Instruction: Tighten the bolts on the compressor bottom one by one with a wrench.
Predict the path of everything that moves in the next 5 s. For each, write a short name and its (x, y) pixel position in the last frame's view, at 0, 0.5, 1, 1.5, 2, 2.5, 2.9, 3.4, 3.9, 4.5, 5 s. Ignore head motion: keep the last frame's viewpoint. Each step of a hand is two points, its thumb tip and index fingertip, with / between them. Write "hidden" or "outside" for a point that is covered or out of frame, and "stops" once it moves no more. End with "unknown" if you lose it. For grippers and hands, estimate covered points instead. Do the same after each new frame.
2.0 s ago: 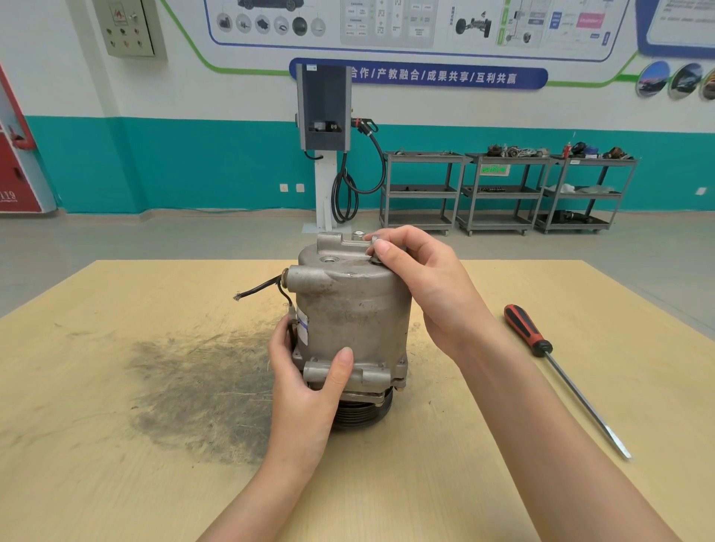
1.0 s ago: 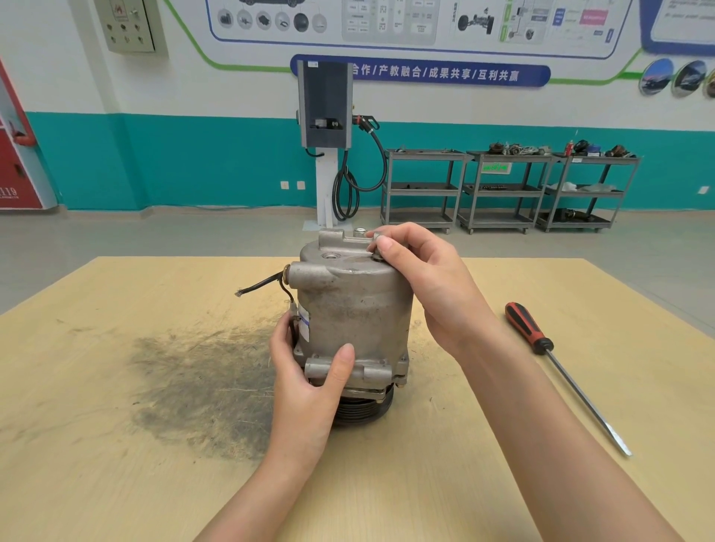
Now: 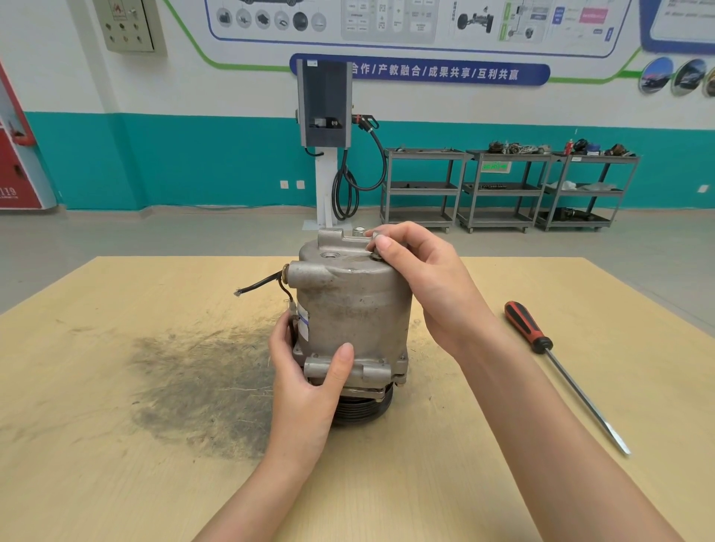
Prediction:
right hand: (375, 238)/(369, 248) (368, 241)/(374, 246) (357, 237)/(380, 250) (367, 245)/(378, 252) (378, 242)/(364, 248) (373, 234)/(368, 243) (378, 248)/(373, 251) (371, 245)/(380, 251) (376, 247)/(374, 248) (369, 241)/(383, 253) (370, 241)/(378, 248)

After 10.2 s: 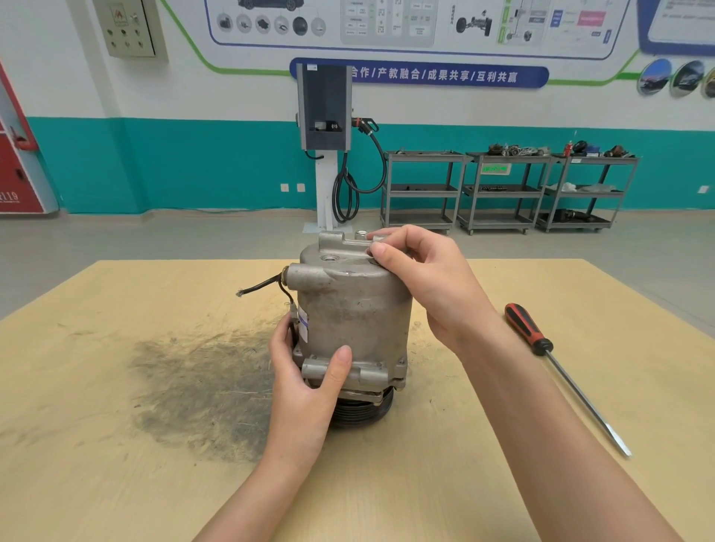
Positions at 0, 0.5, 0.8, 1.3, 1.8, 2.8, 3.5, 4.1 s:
right hand: (368, 247)/(373, 257) (371, 252)/(374, 256) (366, 248)/(380, 257) (376, 252)/(371, 256) (371, 248)/(381, 257) (373, 250)/(372, 253) (373, 248)/(372, 252) (456, 265)/(445, 271)

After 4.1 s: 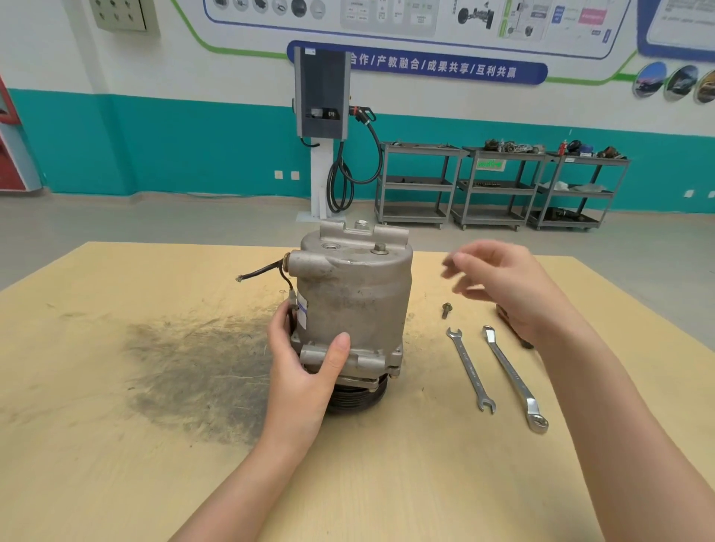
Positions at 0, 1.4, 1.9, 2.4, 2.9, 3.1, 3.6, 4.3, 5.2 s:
open-end wrench: (470, 370) (470, 295) (448, 213) (448, 223) (457, 242) (459, 244) (473, 215) (453, 375) hidden
left hand: (343, 338)/(294, 294) (344, 339)/(293, 293) (344, 339)/(292, 293) (344, 339)/(292, 292) (361, 353)/(292, 289) (364, 355)/(290, 288) (359, 353)/(291, 289) (356, 351)/(290, 291) (382, 375)/(282, 311)
right hand: (454, 258)/(443, 263) (465, 286)/(465, 297) (449, 202)/(443, 208) (455, 209)/(450, 218) (457, 231)/(453, 242) (458, 234)/(455, 247) (477, 201)/(465, 212) (434, 350)/(450, 368) (359, 213)/(382, 213)

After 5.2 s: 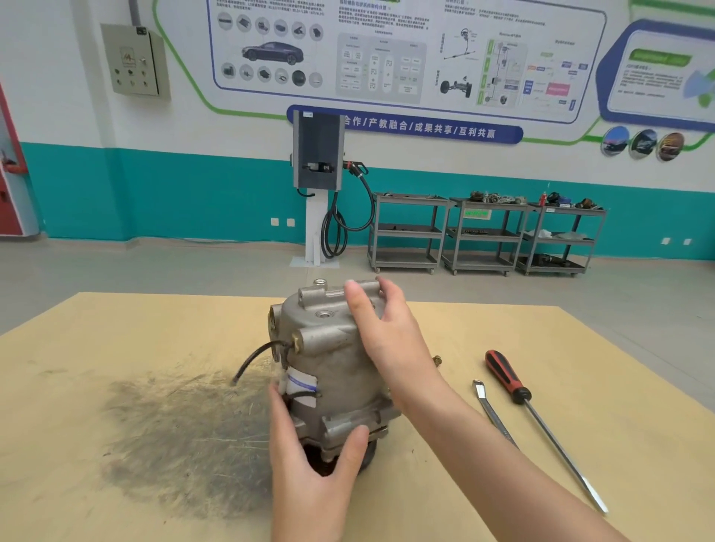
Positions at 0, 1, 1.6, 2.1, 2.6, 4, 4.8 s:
hex bolt: (437, 361) (437, 361) (419, 325) (405, 297) (347, 307) stops
left hand: (367, 441)/(269, 371) (340, 417)/(241, 343) (348, 420)/(262, 340) (348, 418)/(264, 340) (350, 415)/(264, 338) (347, 412)/(275, 347) (345, 412)/(275, 349)
right hand: (344, 277)/(368, 273) (332, 291)/(312, 282) (424, 356)/(439, 364) (416, 285)/(410, 282) (344, 296)/(342, 285) (336, 309)/(334, 310) (344, 303)/(334, 297)

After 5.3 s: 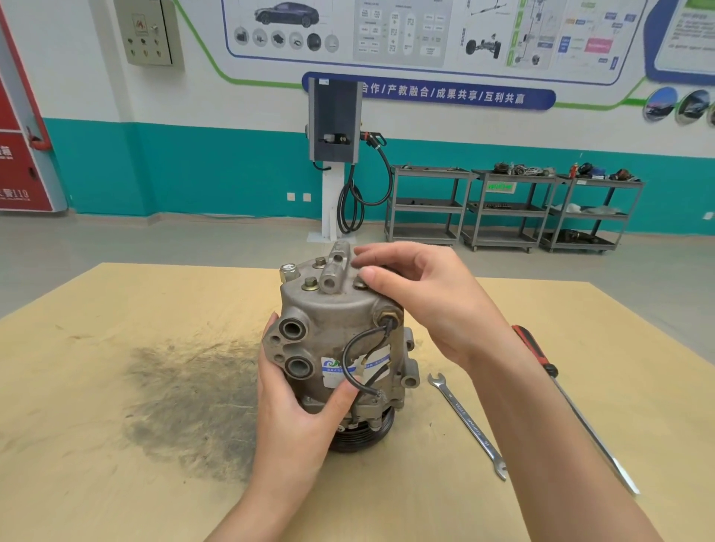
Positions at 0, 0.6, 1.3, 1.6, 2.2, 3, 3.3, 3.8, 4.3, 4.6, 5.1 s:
right hand: (357, 275)/(351, 269) (360, 276)/(354, 275) (346, 274)/(359, 277) (354, 275)/(354, 277) (350, 276)/(364, 281) (360, 275)/(349, 273) (346, 275)/(362, 282) (353, 276)/(351, 273) (352, 274)/(354, 272) (350, 277)/(362, 280) (350, 276)/(362, 279)

